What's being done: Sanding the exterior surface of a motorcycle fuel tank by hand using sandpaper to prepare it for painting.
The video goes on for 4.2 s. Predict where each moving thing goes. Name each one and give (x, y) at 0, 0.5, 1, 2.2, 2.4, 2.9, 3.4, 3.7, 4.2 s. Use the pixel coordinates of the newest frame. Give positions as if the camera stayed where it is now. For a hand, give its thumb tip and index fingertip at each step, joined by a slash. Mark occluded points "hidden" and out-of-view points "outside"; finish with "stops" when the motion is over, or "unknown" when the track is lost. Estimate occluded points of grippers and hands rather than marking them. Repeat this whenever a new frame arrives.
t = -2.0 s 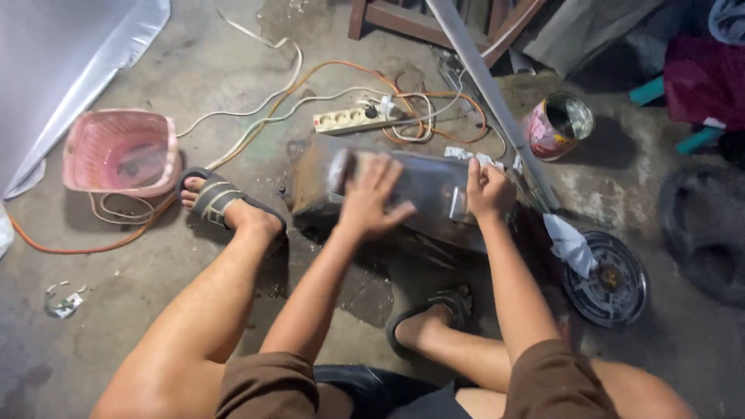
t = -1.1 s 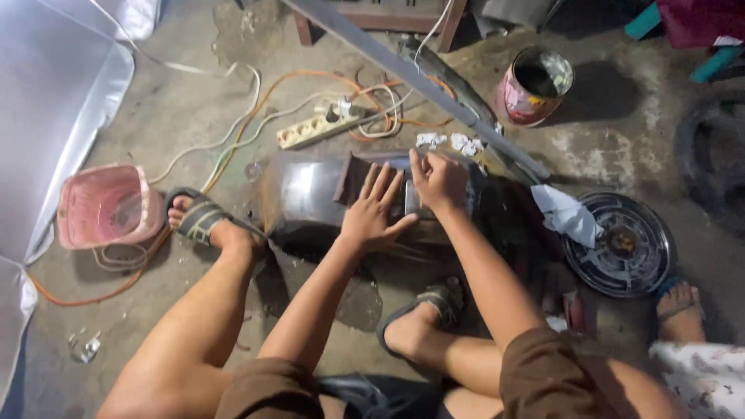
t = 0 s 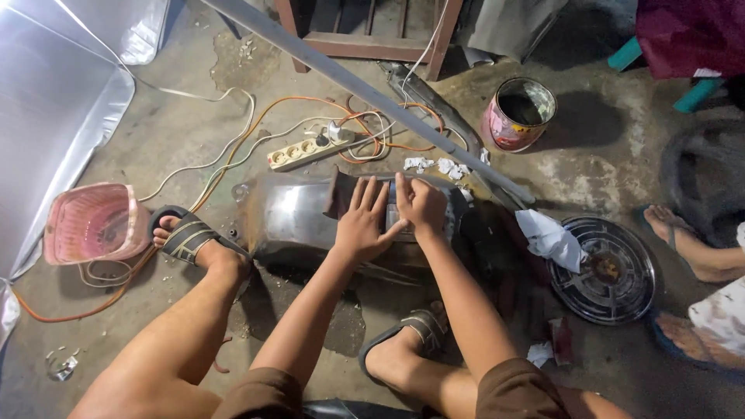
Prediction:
brown sandpaper sheet: (349, 196) (286, 200) (264, 203) (319, 198) (350, 194) (255, 214) (342, 194) (261, 207) (343, 200)
left hand: (403, 229)/(382, 188) (348, 213)/(326, 177) (312, 197)/(298, 176) (377, 215)/(356, 178) (401, 214)/(386, 184) (300, 201)/(283, 181) (394, 216)/(379, 183) (312, 200)/(294, 177) (401, 225)/(380, 187)

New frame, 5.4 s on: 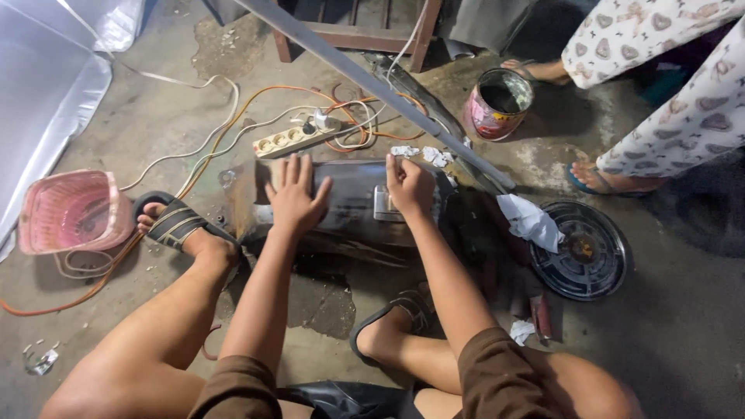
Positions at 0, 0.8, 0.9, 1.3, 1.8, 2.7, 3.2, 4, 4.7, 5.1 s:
brown sandpaper sheet: (277, 184) (340, 203) (321, 199) (241, 222) (342, 208) (329, 206) (267, 205) (265, 203) (238, 204) (341, 186)
left hand: (332, 183)/(309, 156) (399, 232)/(371, 182) (379, 216)/(349, 172) (288, 206)/(249, 187) (402, 239)/(373, 187) (386, 232)/(360, 187) (330, 199)/(291, 173) (331, 202)/(297, 169) (287, 186)/(263, 167) (404, 218)/(376, 174)

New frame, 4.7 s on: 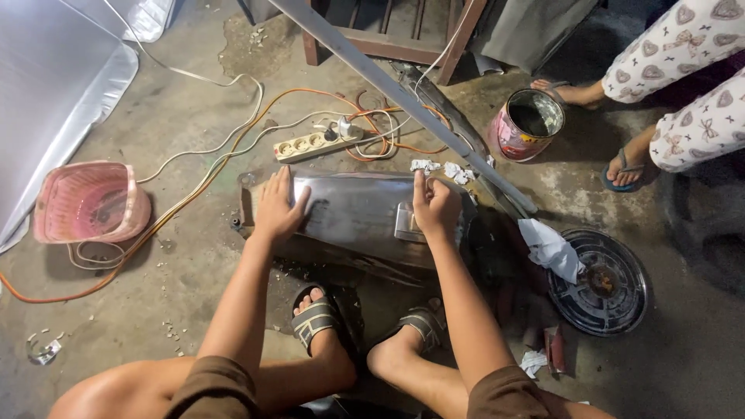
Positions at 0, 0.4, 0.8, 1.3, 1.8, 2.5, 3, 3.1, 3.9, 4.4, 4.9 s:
brown sandpaper sheet: (258, 206) (366, 196) (271, 198) (362, 196) (260, 228) (275, 205) (326, 226) (291, 217) (273, 237) (362, 255) (258, 233)
left hand: (310, 191)/(287, 169) (429, 236)/(403, 187) (327, 191)/(307, 168) (420, 231)/(400, 188) (289, 208)/(267, 191) (326, 198)/(301, 172) (384, 259)/(365, 210) (351, 228)/(327, 189) (330, 232)/(287, 206) (428, 293)/(396, 235) (299, 212)/(265, 195)
right hand: (417, 174)/(424, 201) (423, 174)/(423, 198) (424, 174)/(424, 198) (438, 174)/(420, 200) (433, 174)/(419, 200) (434, 173)/(421, 199) (433, 174)/(420, 200) stops

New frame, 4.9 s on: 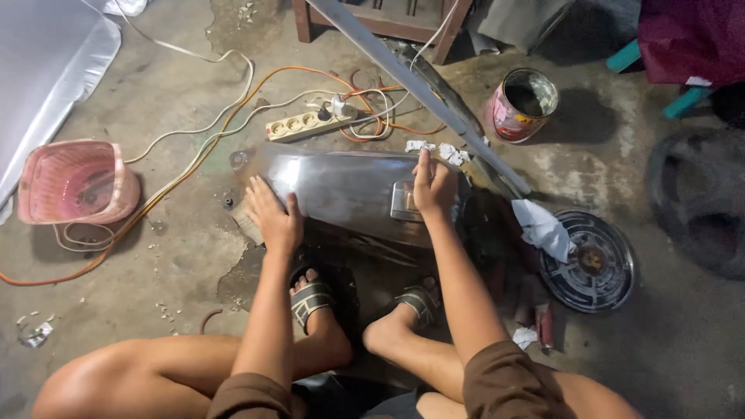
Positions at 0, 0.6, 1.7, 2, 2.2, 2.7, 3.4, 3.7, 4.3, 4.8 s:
brown sandpaper sheet: (253, 214) (323, 173) (304, 183) (314, 179) (299, 167) (281, 164) (251, 188) (294, 214) (259, 186) (270, 180)
left hand: (295, 193)/(259, 176) (383, 179)/(357, 151) (366, 192)/(339, 158) (366, 194)/(349, 159) (363, 177)/(336, 144) (343, 168)/(318, 140) (305, 178)/(276, 152) (356, 247)/(335, 197) (322, 203)/(296, 161) (317, 179)/(308, 153)

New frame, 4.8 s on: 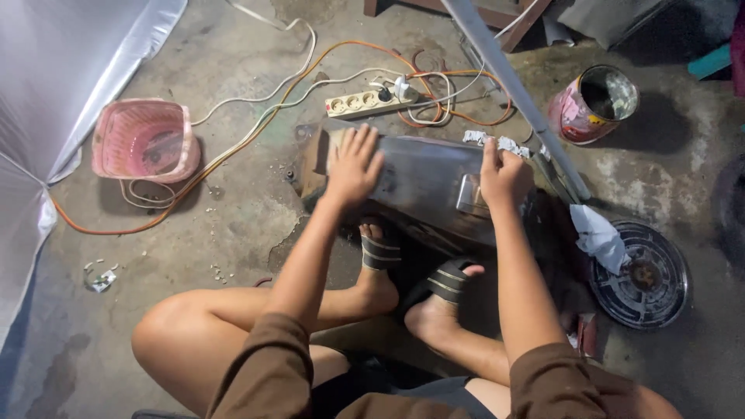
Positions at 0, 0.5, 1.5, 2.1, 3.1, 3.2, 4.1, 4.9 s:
brown sandpaper sheet: (336, 154) (293, 206) (312, 320) (325, 198) (303, 199) (322, 196) (333, 173) (332, 161)
left hand: (383, 157)/(376, 130) (283, 230)/(274, 202) (297, 352)/(327, 322) (377, 224)/(363, 182) (366, 216)/(325, 172) (382, 226)/(346, 175) (392, 201)/(369, 149) (389, 166)/(369, 134)
right hand: (491, 141)/(492, 173) (384, 252)/(393, 205) (363, 377)/(360, 327) (401, 146)/(409, 154) (495, 149)/(488, 161) (497, 151)/(493, 160) (501, 145)/(496, 158) (494, 149)/(491, 167)

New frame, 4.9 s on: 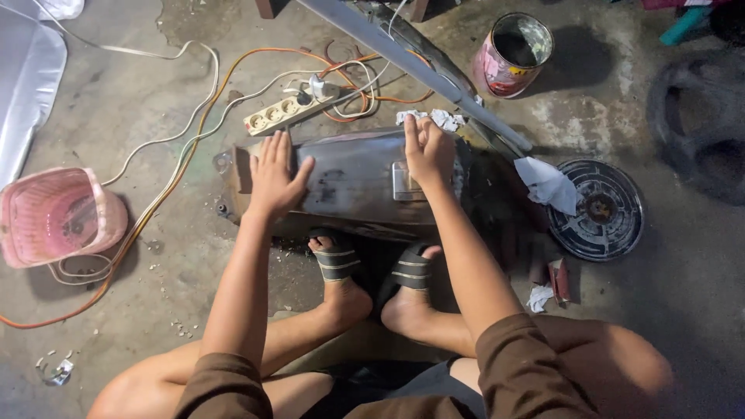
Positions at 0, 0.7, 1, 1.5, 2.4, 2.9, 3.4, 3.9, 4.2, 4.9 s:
brown sandpaper sheet: (255, 170) (291, 163) (351, 165) (346, 189) (245, 200) (306, 173) (336, 172) (292, 171) (266, 175) (243, 189)
left hand: (314, 161)/(287, 133) (360, 177)/(326, 135) (419, 199)/(388, 146) (408, 220)/(385, 169) (299, 197)/(262, 164) (373, 195)/(340, 146) (403, 208)/(375, 153) (359, 188)/(325, 142) (334, 181)/(298, 140) (309, 179)/(268, 147)

